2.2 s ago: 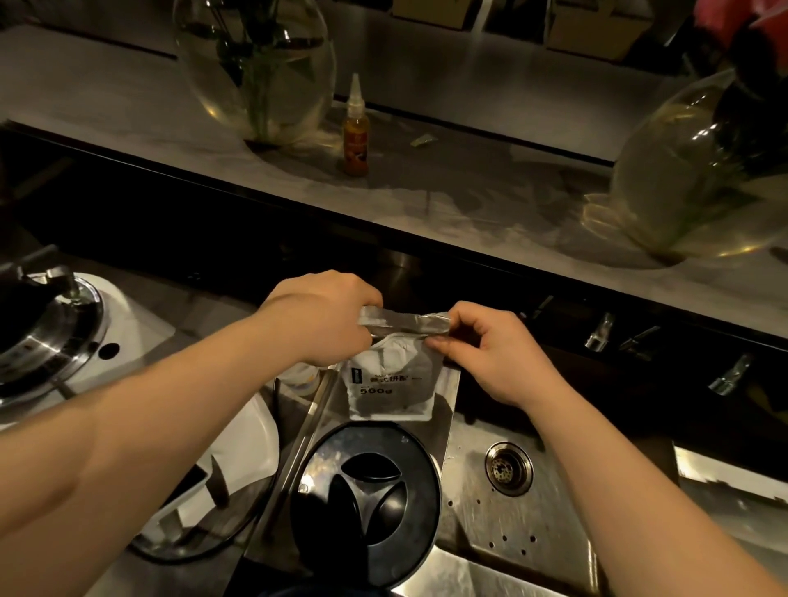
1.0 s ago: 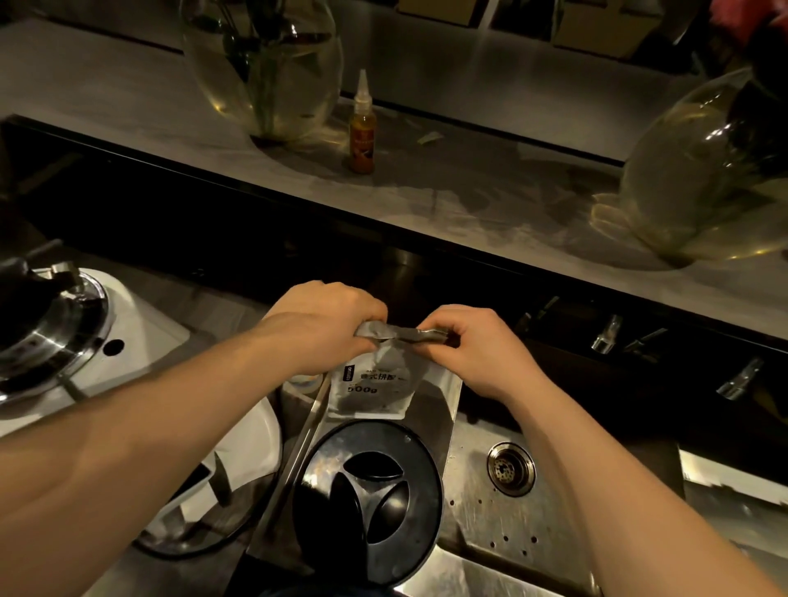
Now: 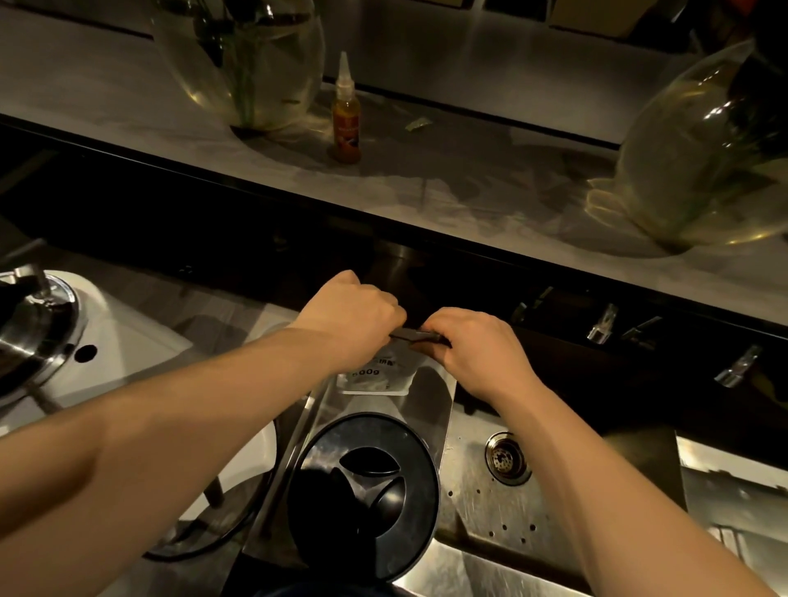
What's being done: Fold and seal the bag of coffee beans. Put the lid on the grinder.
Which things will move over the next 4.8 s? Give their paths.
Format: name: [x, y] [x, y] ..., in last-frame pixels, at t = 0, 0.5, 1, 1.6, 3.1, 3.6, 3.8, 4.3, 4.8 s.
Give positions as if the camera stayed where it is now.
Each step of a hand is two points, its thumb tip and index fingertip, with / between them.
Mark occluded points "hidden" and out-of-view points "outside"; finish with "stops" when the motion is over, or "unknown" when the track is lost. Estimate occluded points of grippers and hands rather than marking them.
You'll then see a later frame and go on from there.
white coffee bean bag: [387, 362] [393, 349] [391, 342] [409, 325] [411, 299] stops
round black grinder lid: [363, 496] [363, 496] [363, 496] [363, 496] [363, 496] [361, 502] [360, 511] [351, 529] [310, 499]
left hand: [393, 330]/[394, 323] [388, 322]/[387, 309] [371, 314]/[365, 312] [382, 303]/[382, 293] [378, 353]/[367, 304] [350, 490]/[347, 440] [334, 532]/[340, 472] [314, 568]/[338, 515] outside/[101, 503]
right hand: [412, 340]/[416, 331] [431, 333]/[430, 325] [431, 359]/[422, 318] [450, 322]/[449, 314] [415, 370]/[422, 340] [323, 564]/[334, 466] outside/[324, 498] [369, 586]/[355, 543] [365, 541]/[500, 361]

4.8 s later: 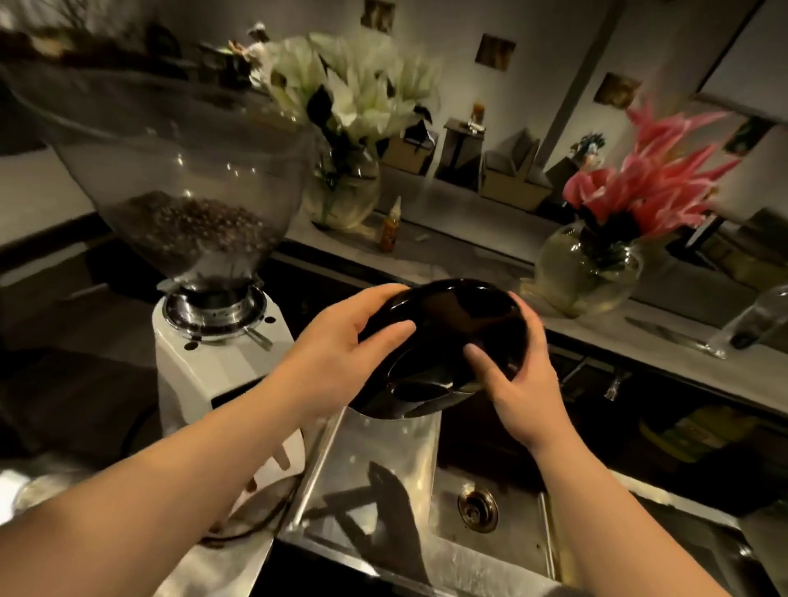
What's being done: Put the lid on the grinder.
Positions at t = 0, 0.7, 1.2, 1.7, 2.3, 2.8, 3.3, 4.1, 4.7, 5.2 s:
round black grinder lid: [437, 347] [224, 97] [180, 104] [202, 110] [201, 107] [194, 105] [165, 84] [156, 80] [170, 73] [165, 73]
left hand: [406, 325]/[421, 294] [227, 240]/[225, 91] [169, 153]/[180, 79] [189, 130]/[195, 75] [175, 130]/[183, 77] [170, 133]/[181, 87] [174, 169]/[127, 4] [196, 195]/outside [198, 198]/[39, 4] [200, 202]/[54, 11]
right hand: [466, 348]/[506, 290] [269, 51]/outside [224, 61]/[255, 44] [254, 83]/[265, 65] [251, 86]/[255, 69] [223, 49]/[227, 56] [201, 139]/[194, 65] [93, 102]/[147, 77] [36, 103]/[105, 57] [60, 95]/[103, 40]

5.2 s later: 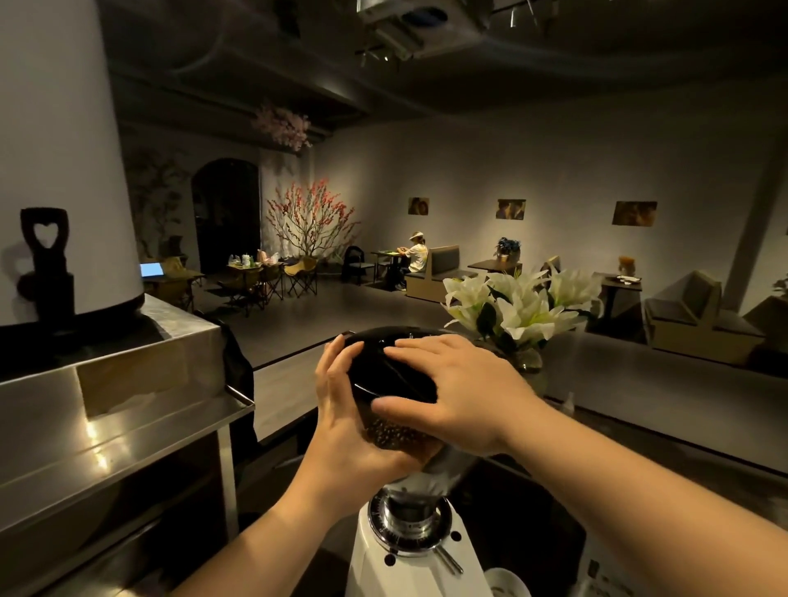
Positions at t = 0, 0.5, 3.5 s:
left hand: [433, 453]/[370, 344] [439, 456]/[376, 355] [446, 471]/[408, 331]
right hand: [372, 398]/[381, 341] [385, 404]/[393, 354] [450, 407]/[428, 358]

